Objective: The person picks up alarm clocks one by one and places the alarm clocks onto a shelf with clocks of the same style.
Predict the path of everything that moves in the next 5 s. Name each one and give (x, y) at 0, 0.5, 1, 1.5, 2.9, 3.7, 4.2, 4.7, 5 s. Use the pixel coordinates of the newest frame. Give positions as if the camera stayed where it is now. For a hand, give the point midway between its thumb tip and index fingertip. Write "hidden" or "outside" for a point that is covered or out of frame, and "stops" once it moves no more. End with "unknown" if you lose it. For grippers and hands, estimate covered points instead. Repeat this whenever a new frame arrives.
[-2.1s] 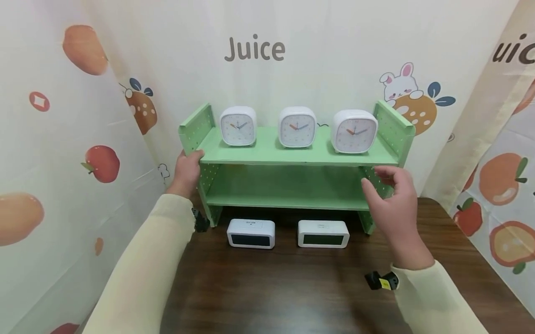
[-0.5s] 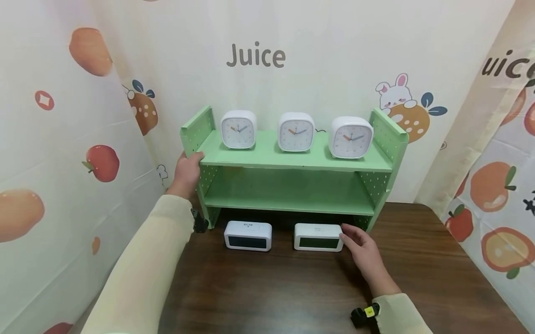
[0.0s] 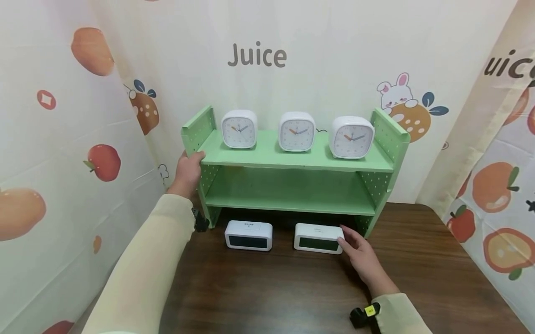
white digital alarm clock with green screen: (318, 238) (317, 239) (316, 241) (316, 242) (296, 223) (274, 190) (263, 187) (256, 188) (252, 189)
right hand: (341, 232) (336, 234) (336, 235) (336, 235) (317, 215) (296, 180) (282, 174) unknown

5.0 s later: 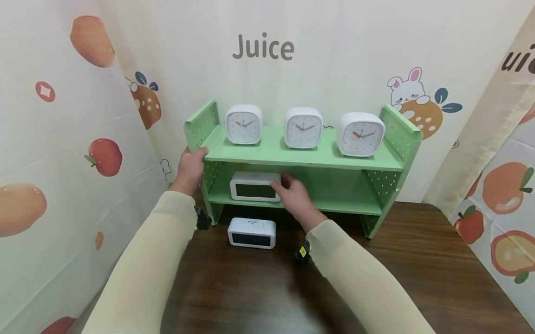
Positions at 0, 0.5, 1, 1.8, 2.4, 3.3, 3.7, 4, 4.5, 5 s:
white digital alarm clock with dark screen: (252, 233) (252, 233) (252, 233) (252, 233) (252, 233) (252, 233) (253, 234) (253, 235) (260, 236) (273, 235)
right hand: (275, 176) (269, 177) (267, 178) (278, 206) (273, 222) (262, 227) (263, 228) (263, 230) (270, 230) (284, 227)

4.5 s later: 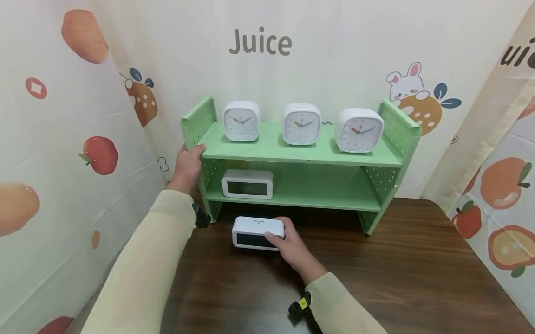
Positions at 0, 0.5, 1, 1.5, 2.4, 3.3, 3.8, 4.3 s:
white digital alarm clock with dark screen: (258, 234) (271, 233) (295, 220) (315, 205) (330, 188) stops
right hand: (269, 228) (282, 225) (308, 214) (329, 198) (344, 176) stops

